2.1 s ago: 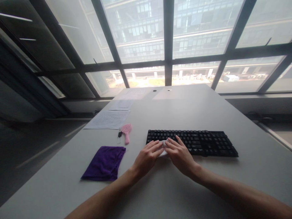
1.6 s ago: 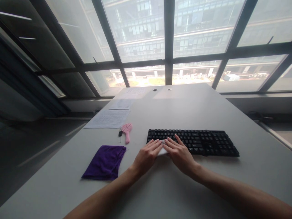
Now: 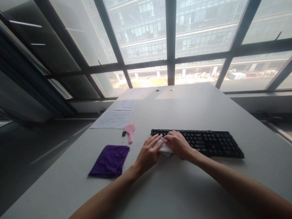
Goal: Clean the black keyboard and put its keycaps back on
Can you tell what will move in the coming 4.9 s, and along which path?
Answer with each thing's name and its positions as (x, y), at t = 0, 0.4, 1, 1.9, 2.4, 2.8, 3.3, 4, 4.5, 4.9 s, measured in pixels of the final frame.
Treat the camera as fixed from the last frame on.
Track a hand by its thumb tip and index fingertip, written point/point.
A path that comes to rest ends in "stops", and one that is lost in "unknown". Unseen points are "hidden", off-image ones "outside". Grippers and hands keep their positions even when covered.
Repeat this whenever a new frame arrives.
white cleaning wipe: (165, 147) (166, 138) (164, 140) stops
left hand: (158, 149)/(165, 142) (159, 146)/(164, 139) (163, 143)/(167, 136) (164, 150)/(166, 135) (164, 149)/(167, 131) (164, 150)/(169, 134) (164, 149)/(169, 137) (164, 148)/(169, 138) stops
right hand: (167, 140)/(164, 141) (170, 125)/(167, 126) (166, 142)/(162, 135) (165, 151)/(164, 135) (166, 152)/(163, 131) (166, 151)/(163, 133) (164, 151)/(163, 136) (164, 151)/(162, 138) stops

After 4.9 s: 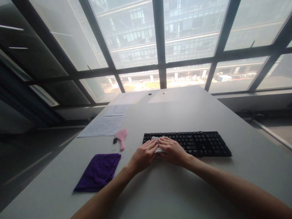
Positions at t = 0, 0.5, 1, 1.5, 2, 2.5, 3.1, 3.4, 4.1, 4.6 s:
white cleaning wipe: (158, 145) (159, 145) (166, 146) (167, 145) (166, 146) (167, 145) (167, 145) (167, 145) (168, 146) (169, 148)
left hand: (157, 153)/(161, 144) (158, 153)/(162, 144) (161, 155)/(168, 146) (159, 154)/(167, 145) (161, 153)/(168, 149) (160, 152)/(167, 145) (159, 152)/(167, 145) (160, 153)/(168, 146) (161, 153)/(170, 147) (163, 154)/(170, 150)
right hand: (158, 154)/(154, 145) (158, 154)/(154, 145) (172, 153)/(165, 149) (171, 155)/(164, 148) (171, 154)/(164, 150) (171, 153)/(163, 147) (171, 153)/(163, 146) (171, 153)/(163, 148) (173, 152)/(165, 149) (174, 153)/(165, 149)

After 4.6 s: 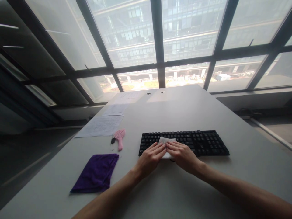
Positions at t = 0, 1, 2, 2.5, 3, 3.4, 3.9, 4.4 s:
white cleaning wipe: (167, 148) (167, 148) (163, 141) (165, 143) stops
left hand: (161, 154)/(168, 149) (165, 158)/(167, 145) (165, 156)/(166, 145) (168, 156)/(167, 133) (170, 161)/(169, 135) (168, 156)/(168, 135) stops
right hand: (172, 152)/(163, 148) (171, 142)/(166, 140) (164, 142)/(162, 135) (164, 147)/(163, 132) (165, 155)/(163, 134) (165, 157)/(162, 134) (166, 155)/(163, 134) (168, 155)/(163, 135)

